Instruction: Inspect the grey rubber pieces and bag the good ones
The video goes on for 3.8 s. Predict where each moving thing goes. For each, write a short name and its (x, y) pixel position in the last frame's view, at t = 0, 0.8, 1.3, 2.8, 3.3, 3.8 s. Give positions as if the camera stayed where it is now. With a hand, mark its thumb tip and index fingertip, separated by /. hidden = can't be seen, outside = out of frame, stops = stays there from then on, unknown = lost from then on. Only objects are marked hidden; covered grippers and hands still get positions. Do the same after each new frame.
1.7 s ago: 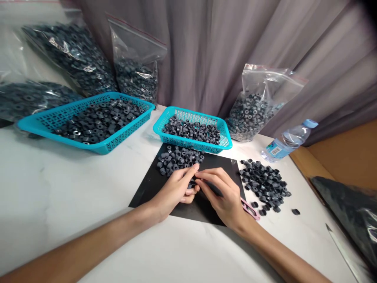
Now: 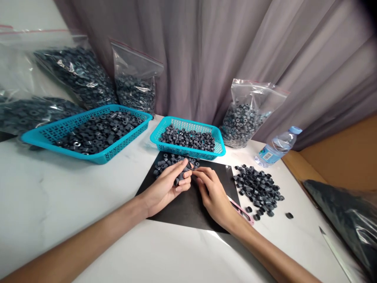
handful of grey rubber pieces: (181, 176) (179, 172) (180, 176) (188, 186) (190, 183) (191, 186)
left hand: (189, 163)/(190, 169) (189, 160)/(188, 166) (191, 162)/(189, 170) (194, 173)/(192, 179) (195, 170)/(194, 180) (199, 173)/(197, 183)
right hand: (200, 180)/(189, 173) (195, 181)/(196, 180) (200, 178)/(200, 175) (200, 186)/(195, 176) (203, 177)/(197, 178) (201, 180)/(198, 178)

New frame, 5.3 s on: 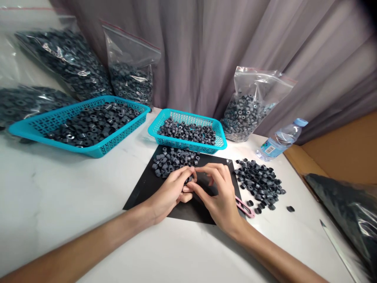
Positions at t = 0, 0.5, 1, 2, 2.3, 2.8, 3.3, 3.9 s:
handful of grey rubber pieces: (189, 179) (164, 166) (172, 169) (188, 176) (186, 178) (184, 181) (175, 171) (184, 181)
left hand: (198, 168)/(197, 176) (178, 150)/(167, 162) (189, 153)/(174, 170) (194, 161)/(193, 174) (195, 163)/(196, 174) (197, 166)/(197, 173) (185, 160)/(188, 165) (197, 167)/(193, 182)
right hand: (193, 183)/(194, 171) (198, 175)/(190, 162) (197, 175)/(189, 166) (198, 179)/(199, 168) (200, 174)/(201, 161) (199, 172)/(201, 157) (194, 176)/(187, 169) (205, 177)/(200, 167)

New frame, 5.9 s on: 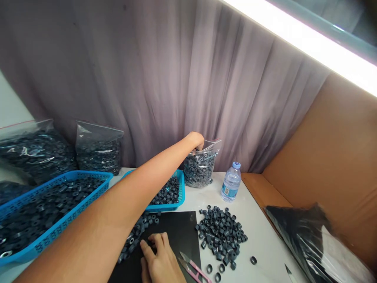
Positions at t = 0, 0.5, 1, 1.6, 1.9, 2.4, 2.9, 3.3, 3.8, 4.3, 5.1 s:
small pile of grey rubber rings: (138, 232) (138, 232) (138, 232) (138, 232) (138, 232) (138, 232) (138, 232) (122, 237) (127, 234) (137, 242) (137, 243)
left hand: (205, 152)/(203, 151) (213, 157)/(212, 154) (211, 158)/(214, 153) (211, 155)/(211, 153) (216, 139)/(211, 147) (203, 143)/(210, 137) (155, 223)/(159, 224) (162, 231)/(168, 220) (160, 241)/(166, 241) (134, 229)/(140, 227) (138, 227)/(140, 221)
right hand: (146, 263)/(139, 242) (146, 262)/(143, 244) (145, 262)/(141, 246) (145, 261)/(141, 246) (143, 261)/(142, 243) (146, 264)/(143, 245) (162, 243)/(159, 244) (165, 238)/(164, 241) (167, 235)/(166, 238) (169, 238)/(169, 238) (162, 247)/(159, 246)

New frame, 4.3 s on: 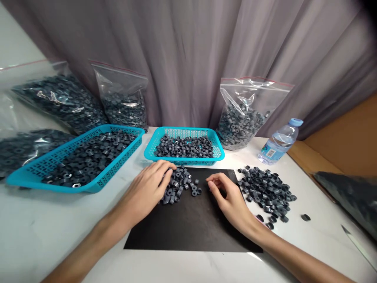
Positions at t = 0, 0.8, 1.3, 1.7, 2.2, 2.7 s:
small pile of grey rubber rings: (178, 184) (177, 184) (178, 188) (175, 192) (169, 195) (173, 195)
left hand: (173, 172)/(178, 172) (176, 172)/(175, 168) (188, 181)/(190, 173) (186, 186)/(188, 177) (180, 185)/(189, 176) (184, 185)/(190, 178)
right hand: (210, 183)/(208, 183) (207, 189)/(202, 188) (207, 186)/(198, 182) (200, 176)/(189, 169) (206, 187)/(196, 182) (176, 250)/(168, 247)

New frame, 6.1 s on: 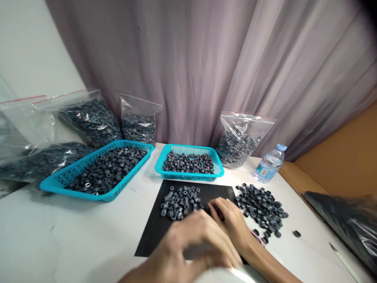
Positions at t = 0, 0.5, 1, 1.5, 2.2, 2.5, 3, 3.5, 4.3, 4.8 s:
grey rubber ring: hidden (208, 209) (205, 209) (201, 207) (205, 209) (205, 207) (205, 207) (205, 206) (204, 202) (202, 209)
right hand: (212, 206)/(209, 209) (212, 208)/(209, 212) (213, 209)/(210, 211) (212, 211)/(205, 207) (214, 211)/(212, 203) (215, 210)/(212, 206) (211, 214)/(210, 208) (213, 212)/(211, 205) (215, 220)/(215, 221) (221, 208)/(219, 207)

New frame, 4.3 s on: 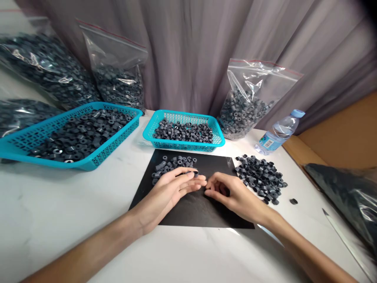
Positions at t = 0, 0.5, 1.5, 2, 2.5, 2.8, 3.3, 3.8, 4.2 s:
grey rubber ring: (195, 173) (192, 180) (194, 179) (195, 179) (192, 177) (190, 176) (194, 181) (188, 182) (188, 182)
left hand: (193, 171)/(196, 170) (190, 171)/(201, 174) (204, 182)/(205, 173) (202, 178)/(204, 173) (186, 165)/(194, 164) (189, 166)/(199, 169) (199, 181)/(201, 177) (202, 183)/(206, 178) (202, 186)/(207, 177)
right hand: (207, 191)/(207, 192) (215, 178)/(212, 178) (212, 183)/(207, 178) (212, 182)/(207, 170) (204, 187)/(195, 180) (208, 182)/(205, 180) (210, 186)/(207, 181) (212, 189)/(199, 182) (212, 184)/(207, 179)

